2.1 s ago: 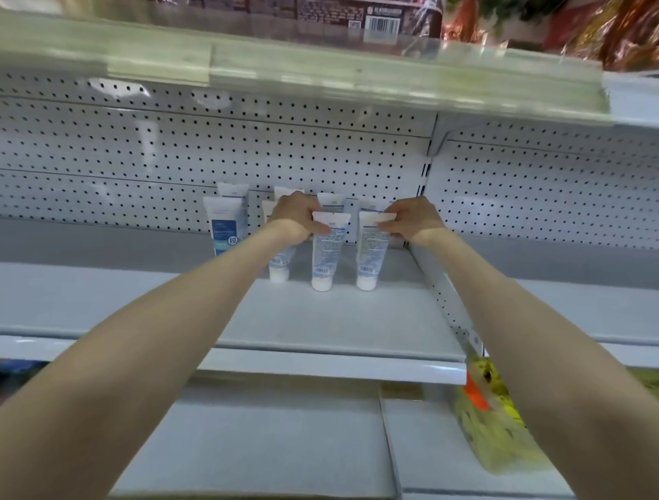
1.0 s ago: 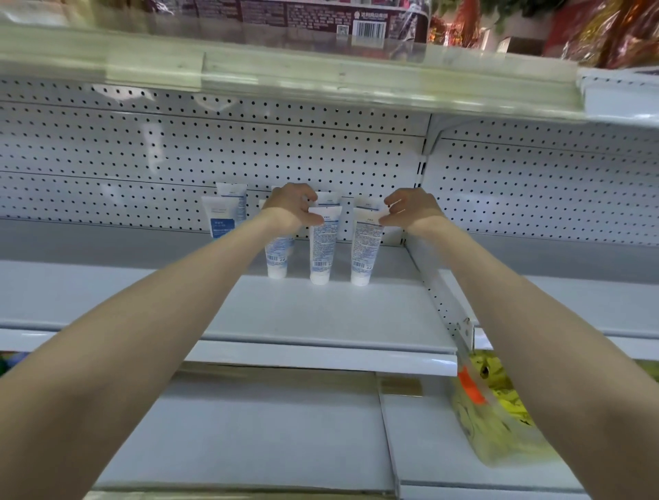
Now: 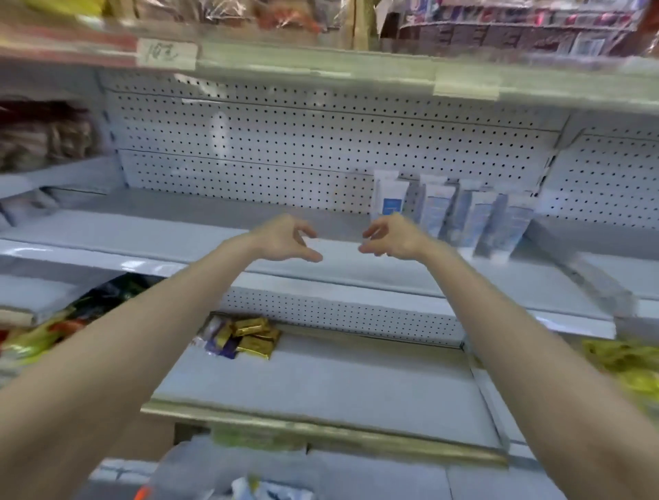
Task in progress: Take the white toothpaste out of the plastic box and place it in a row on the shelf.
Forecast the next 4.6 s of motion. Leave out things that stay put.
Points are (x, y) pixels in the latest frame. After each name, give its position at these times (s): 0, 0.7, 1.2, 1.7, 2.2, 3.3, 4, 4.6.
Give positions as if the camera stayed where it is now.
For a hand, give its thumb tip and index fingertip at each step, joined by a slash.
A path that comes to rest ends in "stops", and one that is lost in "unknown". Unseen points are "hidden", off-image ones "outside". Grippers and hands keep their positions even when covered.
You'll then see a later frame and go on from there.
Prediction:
white toothpaste tube with blue label: hidden outside outside outside outside (232, 392) (333, 248) (394, 227)
white toothpaste tube with blue label: hidden outside outside outside outside (273, 391) (371, 255) (436, 231)
left hand: (325, 258)/(316, 239) (213, 449)/(209, 434) outside outside/(237, 470) outside/(228, 497) (233, 399)/(238, 371) (333, 232)/(336, 224) (399, 209)/(396, 201)
right hand: (359, 250)/(366, 240) (256, 443)/(263, 438) outside outside outside (276, 385)/(287, 383) (381, 229)/(387, 223) (445, 204)/(443, 197)

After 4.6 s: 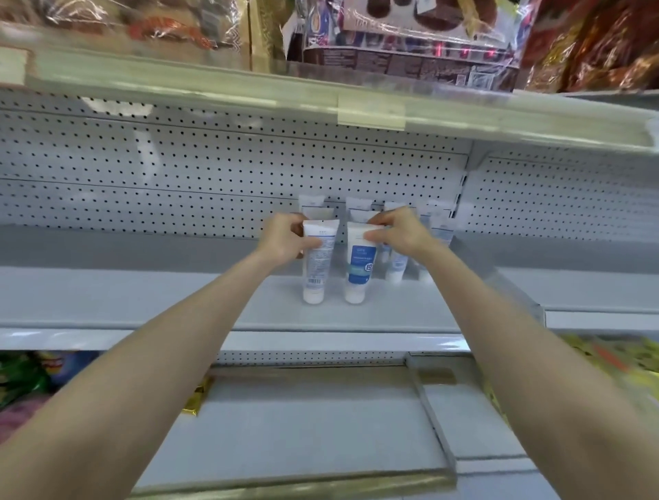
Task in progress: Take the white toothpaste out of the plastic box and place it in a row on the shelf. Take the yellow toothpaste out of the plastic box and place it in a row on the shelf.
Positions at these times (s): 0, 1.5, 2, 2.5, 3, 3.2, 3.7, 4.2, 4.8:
white toothpaste tube with blue label: (360, 263) (367, 264) (374, 259) stops
left hand: (320, 242)/(317, 234) (316, 246)/(315, 234) (319, 252)/(301, 226) (262, 277)/(252, 239) (99, 428)/(110, 382) (78, 485)/(87, 444) outside outside outside
right hand: (366, 234)/(365, 226) (375, 237)/(374, 228) (386, 237)/(393, 216) (317, 250)/(326, 231) (164, 406)/(186, 381) (143, 474)/(167, 452) outside outside outside

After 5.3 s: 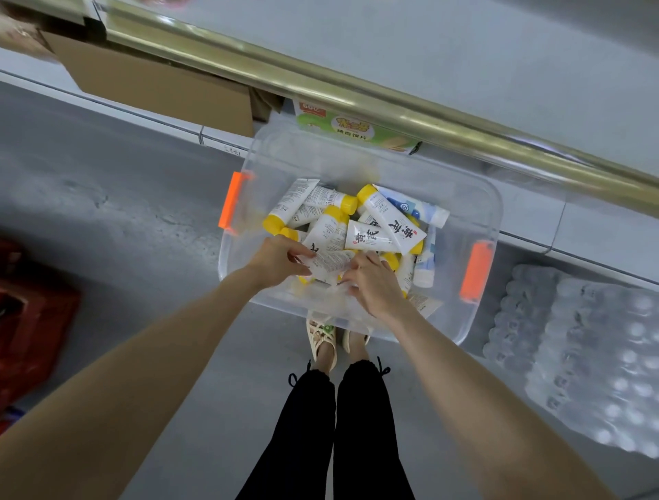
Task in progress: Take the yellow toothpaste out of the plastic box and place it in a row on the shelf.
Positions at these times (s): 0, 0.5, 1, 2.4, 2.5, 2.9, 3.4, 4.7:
yellow-capped toothpaste tube: (345, 280) (413, 251) hidden hidden hidden hidden hidden hidden
left hand: (307, 272)/(311, 253) (347, 227)/(338, 227) unknown
right hand: (346, 281)/(341, 275) (421, 244)/(421, 242) unknown

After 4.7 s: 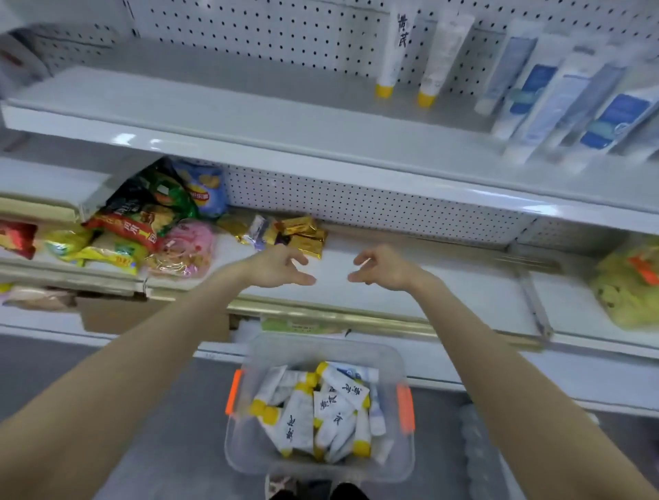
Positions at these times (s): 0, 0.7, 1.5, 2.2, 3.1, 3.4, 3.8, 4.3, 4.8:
yellow-capped toothpaste tube: (295, 412) (295, 412) (295, 407) (279, 400) (311, 174) (305, 72) (302, 29) (301, 35) (299, 34)
yellow-capped toothpaste tube: (343, 383) (343, 383) (342, 381) (338, 386) (366, 174) (364, 67) (351, 38) (342, 45) (343, 41)
left hand: (318, 280)/(307, 265) (297, 400)/(285, 391) (294, 415)/(285, 403) (276, 394)/(271, 382) (320, 159)/(305, 145) (311, 47)/(300, 25) outside (304, 7)/outside (301, 4)/outside
right hand: (346, 277)/(354, 266) (337, 391)/(347, 386) (344, 392)/(362, 396) (347, 381)/(354, 382) (380, 145)/(382, 139) (383, 22)/(388, 22) outside (349, 8)/(350, 6) (353, 6)/(353, 5)

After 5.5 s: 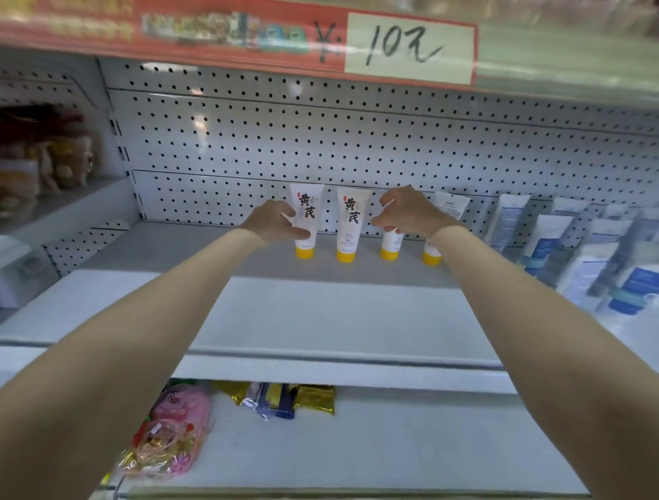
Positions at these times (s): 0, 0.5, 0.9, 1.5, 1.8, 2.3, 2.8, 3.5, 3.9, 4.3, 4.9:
yellow-capped toothpaste tube: outside outside outside outside outside outside outside outside outside (392, 499) (374, 316)
yellow-capped toothpaste tube: outside outside outside outside outside outside outside outside outside (448, 478) (437, 311)
left hand: (309, 234)/(293, 217) (372, 319)/(348, 285) (414, 476)/(378, 422) outside outside outside outside outside outside (388, 468)/(395, 457) (380, 273)/(375, 264)
right hand: (371, 223)/(379, 203) (412, 297)/(414, 279) (433, 449)/(426, 413) outside outside outside outside outside outside (459, 455)/(456, 450) (453, 277)/(447, 266)

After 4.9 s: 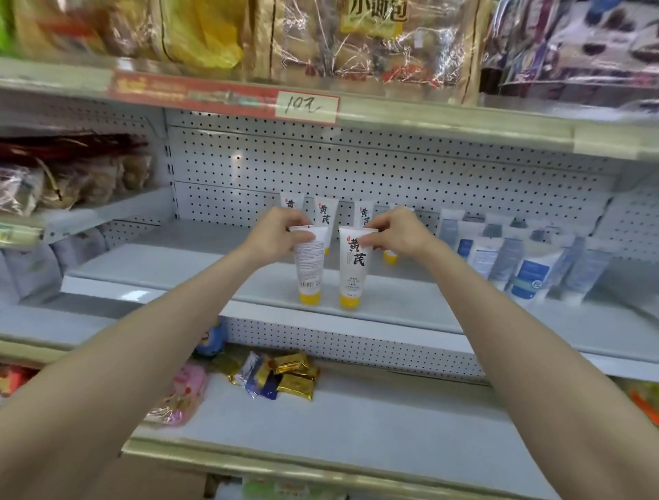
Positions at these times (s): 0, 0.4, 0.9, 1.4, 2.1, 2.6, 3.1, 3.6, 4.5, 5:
yellow-capped toothpaste tube: (309, 265) (279, 232) (276, 230) (281, 231) (282, 230) (282, 230) (282, 230) hidden hidden hidden
yellow-capped toothpaste tube: (353, 267) (322, 236) (314, 234) (314, 234) (318, 235) (318, 235) (318, 235) hidden hidden hidden
left hand: (311, 234)/(311, 230) (282, 204)/(283, 197) (278, 205)/(278, 199) (282, 207)/(284, 201) (282, 240)/(272, 234) (314, 290)/(303, 276) (326, 415)/(308, 395) outside outside outside
right hand: (360, 241)/(361, 237) (326, 212)/(331, 204) (315, 212)/(320, 207) (319, 215)/(324, 214) (327, 236)/(336, 242) (343, 294)/(350, 284) (347, 406)/(352, 398) outside outside outside

